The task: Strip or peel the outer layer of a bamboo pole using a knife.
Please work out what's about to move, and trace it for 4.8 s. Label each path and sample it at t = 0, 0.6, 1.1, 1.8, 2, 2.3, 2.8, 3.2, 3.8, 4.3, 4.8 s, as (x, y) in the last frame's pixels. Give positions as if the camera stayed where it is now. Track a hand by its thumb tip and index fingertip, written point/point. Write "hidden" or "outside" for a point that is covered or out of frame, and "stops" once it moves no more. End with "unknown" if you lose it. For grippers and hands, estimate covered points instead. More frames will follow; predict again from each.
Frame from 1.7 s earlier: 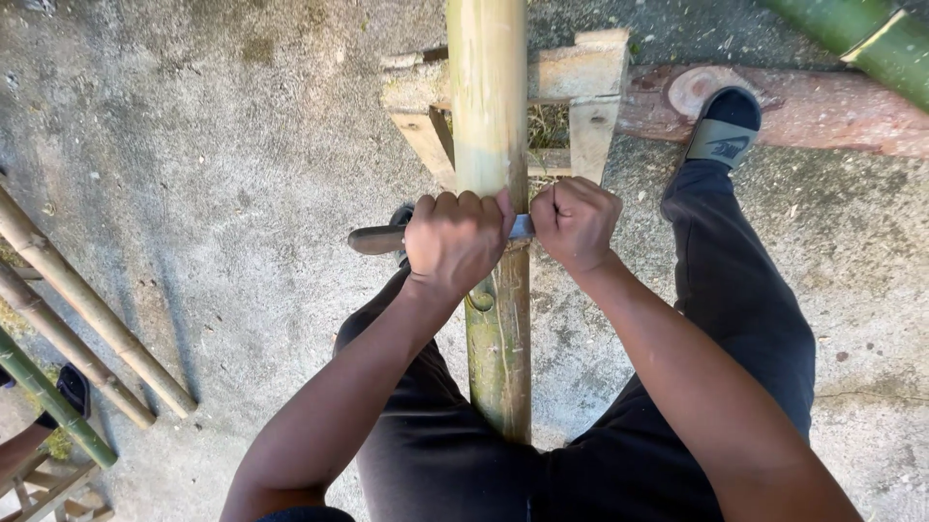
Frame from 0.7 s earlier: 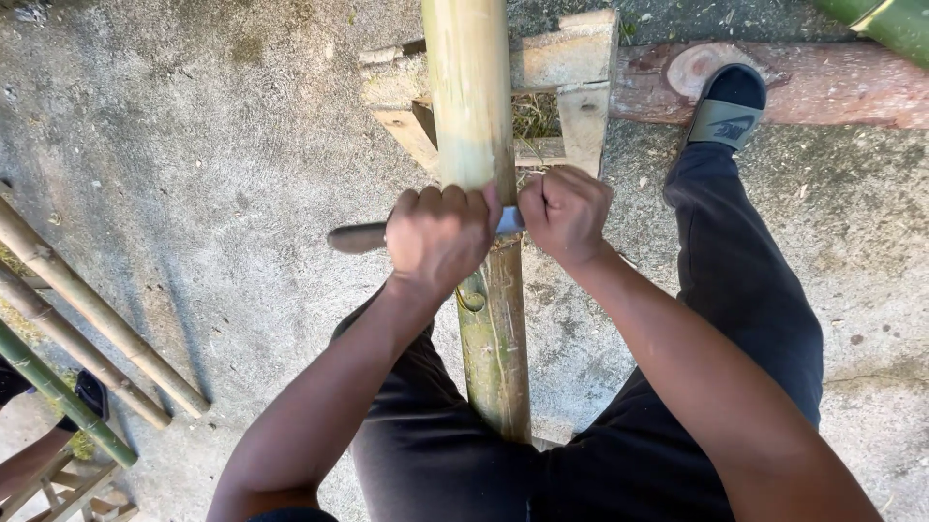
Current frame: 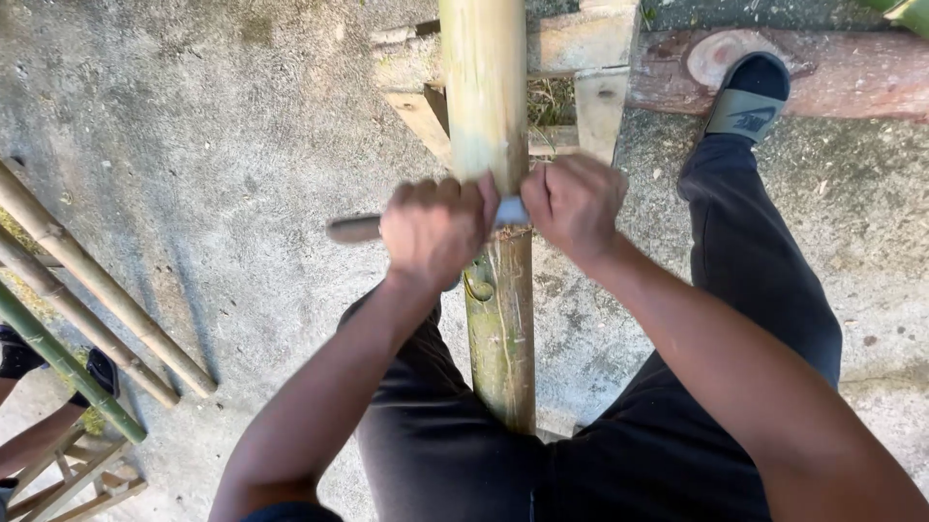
long steel knife: (473, 216) (479, 192) (479, 194) (469, 227) (466, 198) (465, 199) (467, 249) (465, 201) (466, 235) (450, 216) (463, 179)
left hand: (493, 177)/(463, 221) (496, 149)/(463, 195) (487, 156)/(457, 200) (471, 199)/(449, 234) (457, 160)/(442, 196) (451, 168)/(444, 201) (460, 214)/(451, 241) (460, 179)/(445, 218) (443, 194)/(437, 215) (438, 180)/(440, 208) (443, 145)/(440, 188)
right hand: (532, 163)/(546, 200) (548, 147)/(548, 172) (534, 150)/(548, 186) (518, 183)/(533, 211) (517, 151)/(536, 189) (517, 149)/(537, 185) (513, 209)/(531, 230) (513, 157)/(531, 194) (513, 187)/(531, 219) (470, 184)/(490, 202) (490, 134)/(517, 160)

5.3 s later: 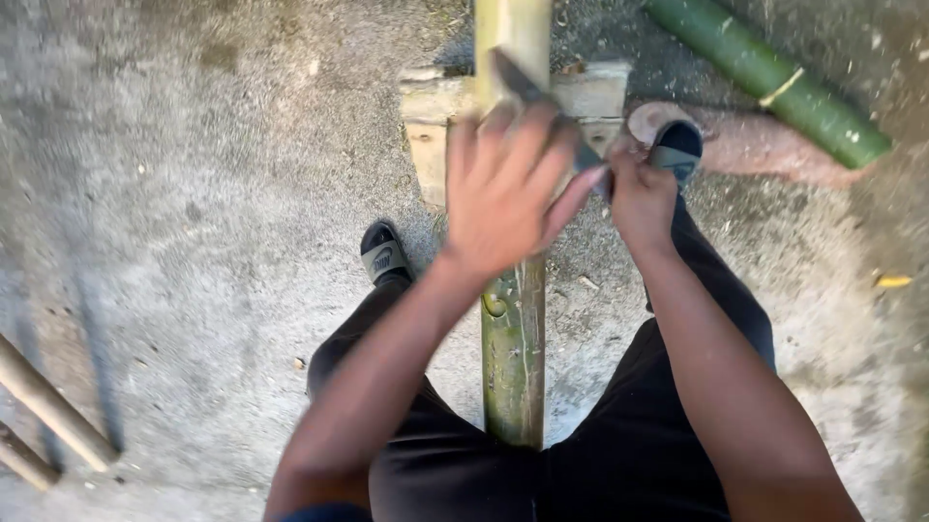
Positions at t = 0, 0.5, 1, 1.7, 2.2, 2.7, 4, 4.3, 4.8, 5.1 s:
long steel knife: (566, 136) (650, 134) (687, 143) (675, 134) (688, 104) (641, 142) (511, 132) (516, 143) (514, 143) (517, 129)
thick partly peeled bamboo pole: (514, 160) (529, 145) (538, 135) (531, 136) (564, 136) (543, 123) (462, 151) stops
left hand: (595, 168)/(559, 127) (560, 234)/(502, 199) (558, 225)/(495, 194) (527, 296)/(534, 251) (565, 281)/(544, 230) (565, 235)/(534, 212) (496, 123)/(480, 133) (499, 133)/(481, 142) (492, 131)/(479, 140) (495, 123)/(480, 135)
right hand: (621, 151)/(610, 182) (630, 193)/(630, 222) (653, 180)/(651, 210) (649, 162)/(651, 192) (666, 148)/(666, 183) (668, 165)/(661, 198) (551, 83)/(569, 109) (551, 91)/(574, 123) (556, 90)/(576, 120) (563, 78)/(582, 109)

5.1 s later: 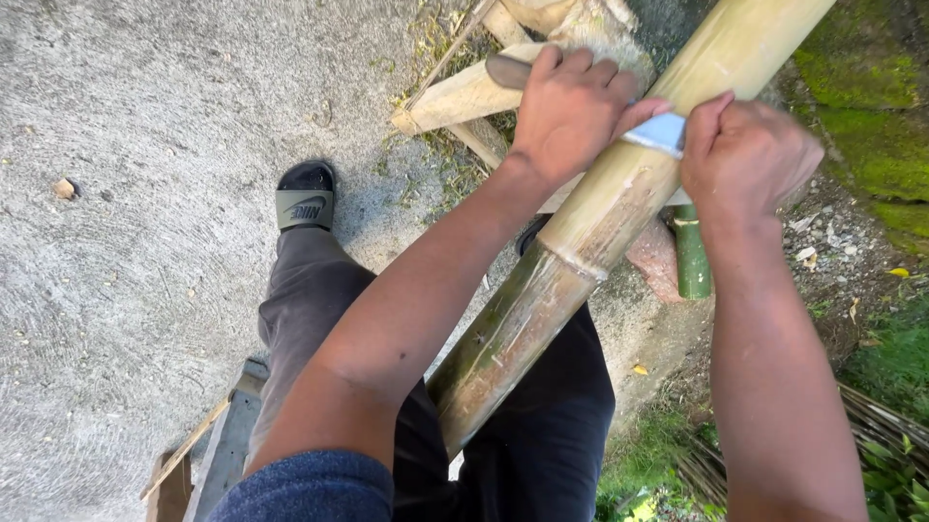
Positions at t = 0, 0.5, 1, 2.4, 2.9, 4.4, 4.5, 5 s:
long steel knife: (649, 128) (634, 155) (615, 186) (577, 237) (577, 243) (627, 162) (625, 174) (626, 170)
left hand: (662, 112)/(613, 103) (650, 136)/(607, 121) (629, 169)/(580, 160) (592, 227)/(543, 212) (588, 225)/(545, 203) (641, 146)/(596, 131) (636, 148)/(598, 130) (633, 146)/(601, 138)
right hand: (727, 111)/(712, 155) (715, 141)/(696, 179) (689, 164)/(677, 208) (643, 220)/(639, 254) (645, 224)/(635, 262) (702, 141)/(689, 191) (705, 150)/(687, 196) (706, 144)/(691, 189)

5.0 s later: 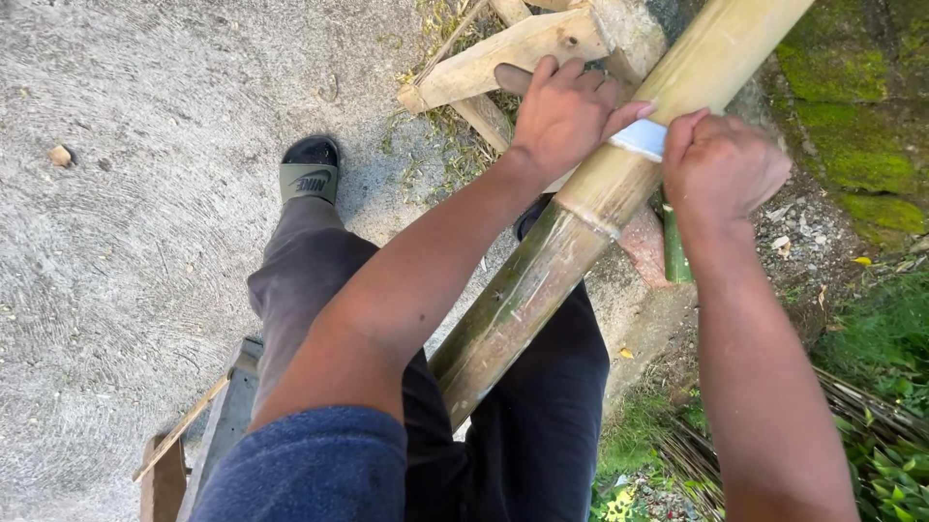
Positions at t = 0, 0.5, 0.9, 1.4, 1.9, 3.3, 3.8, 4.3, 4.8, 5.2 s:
long steel knife: (636, 136) (637, 134) (607, 186) (601, 199) (608, 178) (578, 222) (673, 101) (647, 145) (650, 131) (615, 184)
left hand: (647, 109)/(613, 105) (646, 111)/(604, 107) (617, 167)/(574, 158) (608, 178)/(565, 172) (615, 164)/(572, 153) (587, 206)/(544, 195) (693, 89)/(648, 65) (668, 128)/(623, 102) (670, 110)/(626, 89) (629, 174)/(582, 152)
right hand: (710, 112)/(694, 156) (709, 120)/(696, 157) (679, 167)/(671, 205) (669, 177)/(663, 212) (673, 158)/(667, 196) (640, 202)/(636, 232) (751, 89)/(728, 125) (715, 132)/(701, 174) (721, 120)/(702, 159) (679, 171)/(669, 212)

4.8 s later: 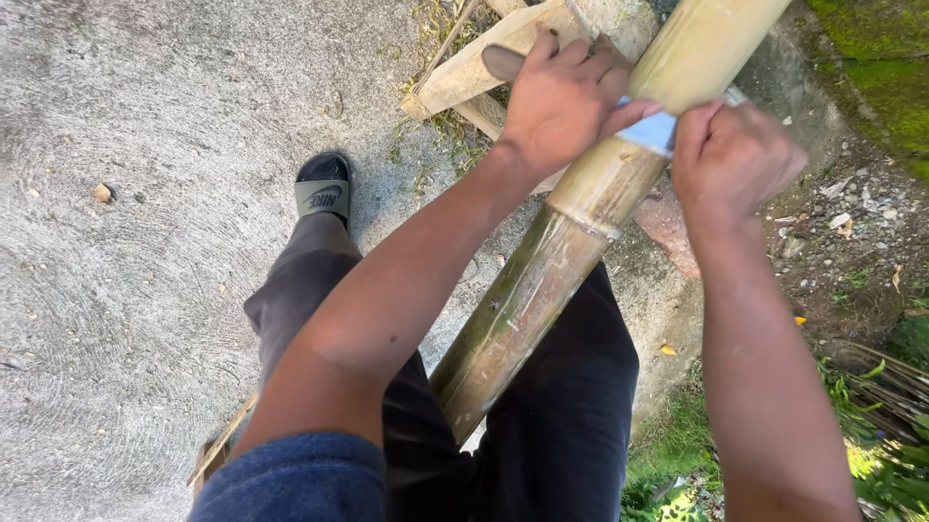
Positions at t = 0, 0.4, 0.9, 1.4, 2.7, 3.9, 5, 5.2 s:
long steel knife: (642, 126) (606, 187) (652, 114) (633, 140) (614, 163) (652, 80) (599, 196) (606, 181)
left hand: (655, 104)/(608, 86) (616, 177)/(566, 158) (671, 100)/(625, 73) (653, 120)/(604, 101) (628, 121)/(591, 135) (665, 28)/(634, 49) (622, 156)/(573, 180) (626, 142)/(567, 173)
right hand: (723, 106)/(707, 150) (677, 167)/(670, 211) (730, 93)/(714, 130) (712, 127)/(695, 162) (689, 151)/(676, 186) (727, 55)/(713, 103) (659, 174)/(650, 217) (672, 158)/(657, 200)

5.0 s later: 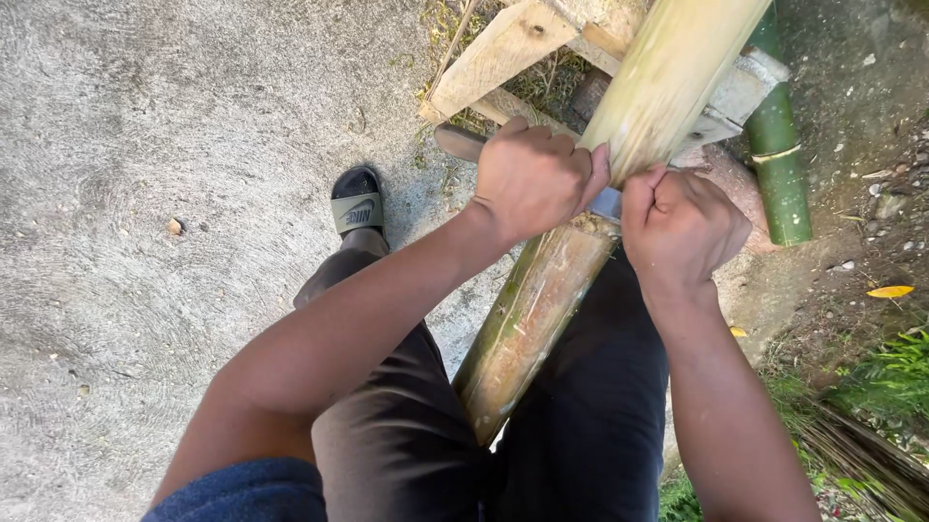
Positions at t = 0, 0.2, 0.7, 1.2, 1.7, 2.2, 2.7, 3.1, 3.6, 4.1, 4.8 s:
long steel knife: (592, 196) (601, 178) (652, 79) (587, 199) (660, 71) (587, 201) (658, 77) (637, 121) (606, 169) (640, 122) (637, 130)
left hand: (607, 155)/(561, 183) (616, 136)/(559, 175) (675, 17)/(630, 56) (601, 156)/(556, 185) (683, 12)/(641, 45) (603, 160)/(557, 191) (686, 18)/(640, 52) (661, 67)/(606, 105) (627, 126)/(576, 159) (671, 69)/(618, 94) (665, 78)/(608, 115)
right hand: (656, 166)/(653, 211) (671, 147)/(661, 192) (738, 43)/(719, 101) (650, 166)/(650, 209) (743, 45)/(729, 86) (656, 176)/(649, 215) (747, 52)/(725, 100) (718, 96)/(701, 142) (676, 144)/(672, 188) (721, 90)/(701, 141) (714, 106)/(695, 144)

